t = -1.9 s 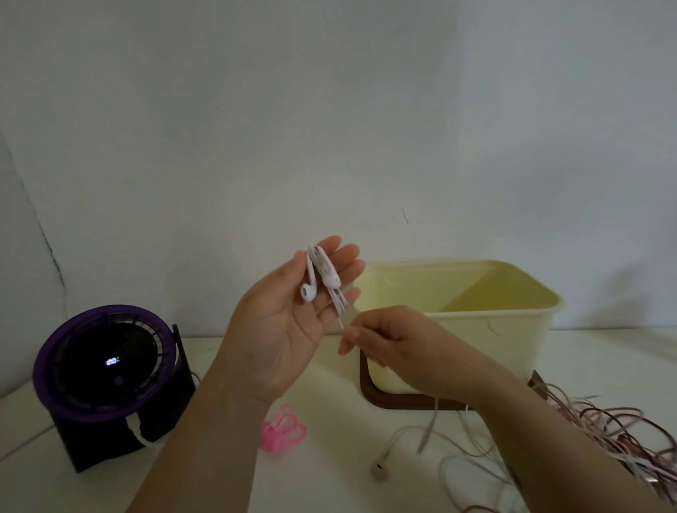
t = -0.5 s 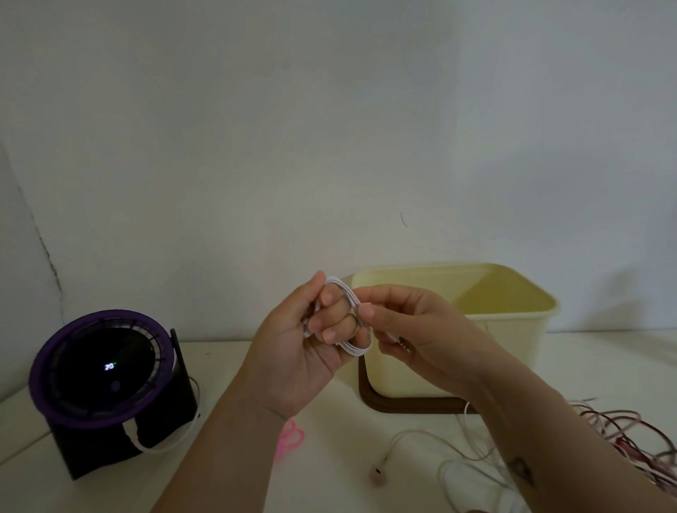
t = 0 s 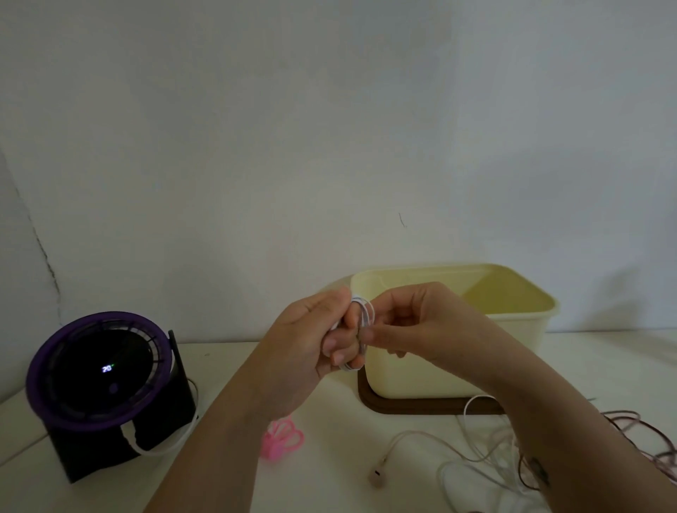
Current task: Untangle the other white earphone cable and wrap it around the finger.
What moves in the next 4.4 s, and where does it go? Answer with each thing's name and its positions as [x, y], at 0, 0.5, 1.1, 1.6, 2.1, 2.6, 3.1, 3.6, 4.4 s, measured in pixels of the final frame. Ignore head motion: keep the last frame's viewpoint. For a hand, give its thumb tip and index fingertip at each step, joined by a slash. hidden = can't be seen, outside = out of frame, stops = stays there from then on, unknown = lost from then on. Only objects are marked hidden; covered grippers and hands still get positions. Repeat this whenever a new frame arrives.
white earphones: [360, 323] [363, 339] [368, 339] [374, 333] [364, 314] [369, 324] [371, 332] [361, 334] [366, 338]
left hand: [349, 291]/[356, 330] [368, 311]/[350, 354] [363, 303]/[353, 347] [365, 295]/[368, 345] [343, 269]/[355, 324] [359, 288]/[368, 326] [375, 322]/[393, 337] [366, 343]/[384, 350] [372, 337]/[393, 352]
right hand: [356, 337]/[356, 331] [371, 316]/[373, 308] [366, 345]/[369, 337] [369, 346]/[369, 344] [355, 326]/[367, 338] [356, 315]/[377, 337] [361, 310]/[373, 330] [361, 316]/[375, 333] [384, 325]/[365, 307]

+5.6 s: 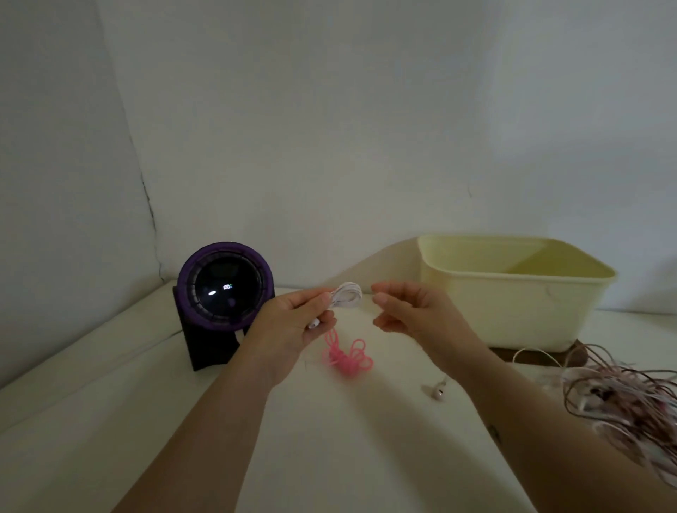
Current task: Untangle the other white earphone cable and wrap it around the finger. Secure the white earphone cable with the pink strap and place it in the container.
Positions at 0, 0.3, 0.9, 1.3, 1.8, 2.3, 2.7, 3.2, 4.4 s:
white earphones: [342, 297] [342, 324] [345, 328] [350, 328] [359, 337] [359, 338] [377, 289] [481, 265] [492, 272]
pink strap: hidden hidden hidden hidden hidden [379, 387] [427, 290] [490, 244] [475, 279]
left hand: [329, 296]/[341, 293] [333, 322]/[342, 317] [338, 324]/[345, 322] [342, 325]/[350, 322] [352, 333]/[359, 330] [349, 335]/[357, 331] [362, 285]/[376, 281] [468, 254]/[487, 251] [496, 260]/[487, 262]
right hand: [374, 300]/[371, 296] [345, 366]/[355, 360] [344, 367]/[353, 366] [344, 368]/[353, 369] [349, 370]/[358, 377] [373, 390]/[381, 393] [434, 292]/[425, 286] [481, 244]/[484, 251] [482, 246]/[484, 249]

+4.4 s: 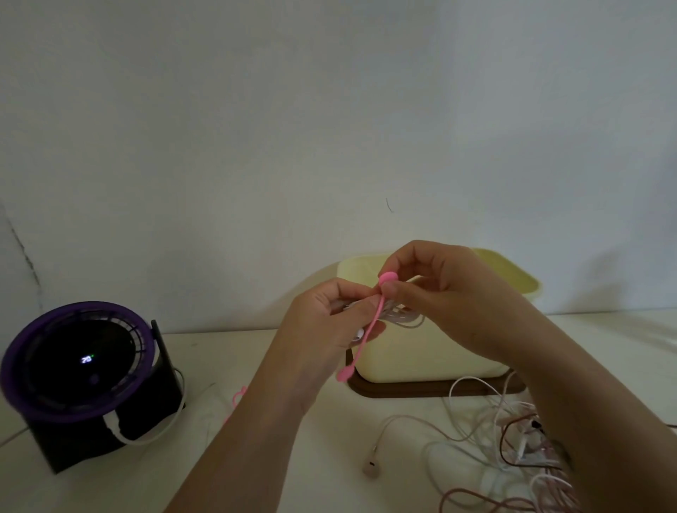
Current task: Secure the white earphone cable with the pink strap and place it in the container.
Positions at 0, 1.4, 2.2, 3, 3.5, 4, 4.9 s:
white earphones: [389, 313] [386, 292] [386, 283] [397, 301] [390, 323] [343, 299] [371, 297]
pink strap: [372, 323] [376, 319] [373, 314] [381, 299] [395, 293] [348, 296] [371, 286]
left hand: [391, 298]/[385, 299] [367, 287]/[374, 284] [369, 271]/[381, 278] [381, 285]/[389, 289] [389, 304]/[396, 312] [346, 278]/[358, 280] [366, 276]/[390, 279]
right hand: [377, 281]/[379, 284] [366, 296]/[372, 292] [365, 336]/[343, 334] [384, 336]/[371, 334] [376, 287]/[382, 284] [348, 307]/[340, 298] [375, 286]/[376, 286]

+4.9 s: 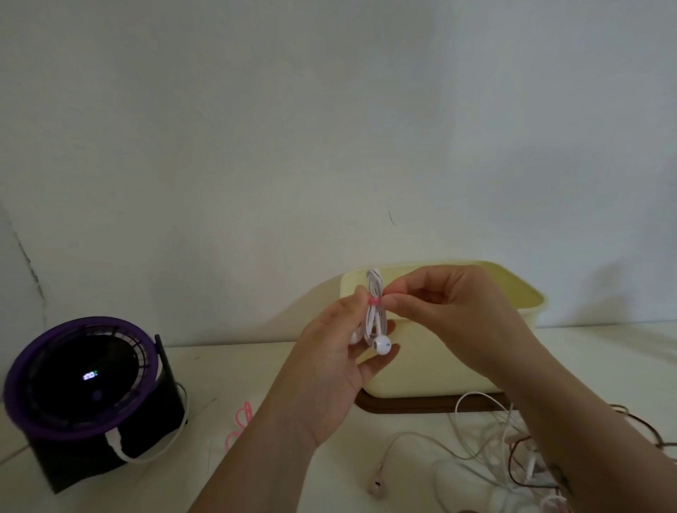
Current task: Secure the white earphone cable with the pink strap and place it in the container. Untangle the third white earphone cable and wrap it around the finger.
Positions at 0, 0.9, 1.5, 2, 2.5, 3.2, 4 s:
white earphones: [376, 312] [372, 323] [364, 354] [361, 359] [366, 325] [422, 295] hidden
pink strap: [376, 301] [383, 330] [373, 357] [375, 360] [377, 337] hidden hidden
left hand: [370, 291]/[394, 293] [380, 311]/[383, 308] [380, 346]/[380, 337] [377, 341]/[363, 350] [380, 333]/[379, 315] [382, 365]/[376, 305] [493, 509]/[501, 501]
right hand: [379, 302]/[381, 302] [399, 312]/[387, 271] [387, 330]/[383, 328] [390, 330]/[381, 326] [392, 314]/[389, 315] [432, 295]/[426, 292] [588, 510]/[559, 510]

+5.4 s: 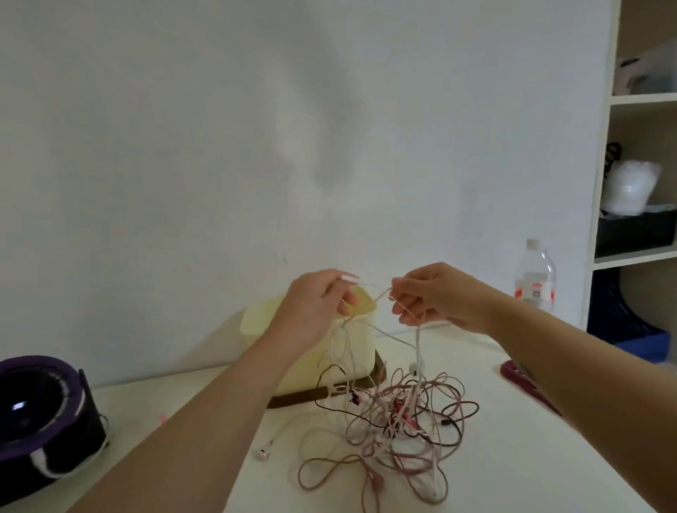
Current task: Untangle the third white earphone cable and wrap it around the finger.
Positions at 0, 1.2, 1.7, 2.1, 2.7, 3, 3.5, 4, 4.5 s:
white earphones with inline remote: [365, 291] [298, 297] [278, 241] [275, 249] [272, 269] [275, 261] [307, 248] [326, 290] [319, 261]
tangle of pink and red earphones: [402, 425] [393, 438] [401, 423] [384, 424] [384, 426] [386, 425] [389, 413] [392, 419] [401, 415]
left hand: [341, 276]/[364, 283] [300, 283]/[321, 280] [273, 207]/[296, 197] [279, 197]/[292, 186] [259, 194]/[266, 187] [244, 184]/[251, 176] [274, 259]/[275, 250] [350, 293]/[354, 292] [257, 259]/[273, 273]
right hand: [390, 280]/[388, 301] [365, 338]/[354, 347] [386, 328]/[384, 331] [295, 297]/[293, 304] [277, 325]/[297, 331] [311, 299]/[305, 309] [346, 204]/[339, 211] [322, 279]/[322, 290] [389, 262]/[385, 270]

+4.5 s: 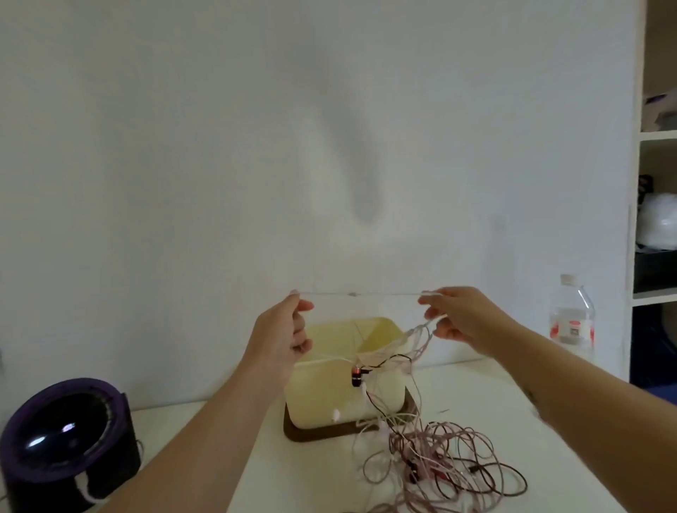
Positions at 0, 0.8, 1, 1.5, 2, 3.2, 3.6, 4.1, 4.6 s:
white earphones with inline remote: [354, 294] [359, 294] [391, 300] [379, 284] [358, 274] [373, 285] [376, 336] [382, 376] [362, 364]
tangle of pink and red earphones: [439, 457] [436, 457] [435, 460] [432, 450] [429, 455] [425, 455] [422, 473] stops
left hand: [297, 291]/[312, 306] [267, 312]/[292, 342] [274, 321]/[284, 359] [329, 397]/[323, 429] [315, 299]/[311, 328] [360, 306]/[349, 320] [386, 355]/[378, 348] [387, 397]/[394, 409] [345, 342]/[345, 351]
right hand: [423, 297]/[419, 304] [444, 268]/[424, 303] [461, 246]/[447, 270] [440, 172]/[415, 181] [389, 245]/[382, 260] [387, 253]/[370, 261] [378, 281]/[369, 295] [380, 330]/[375, 350] [403, 370]/[398, 379]

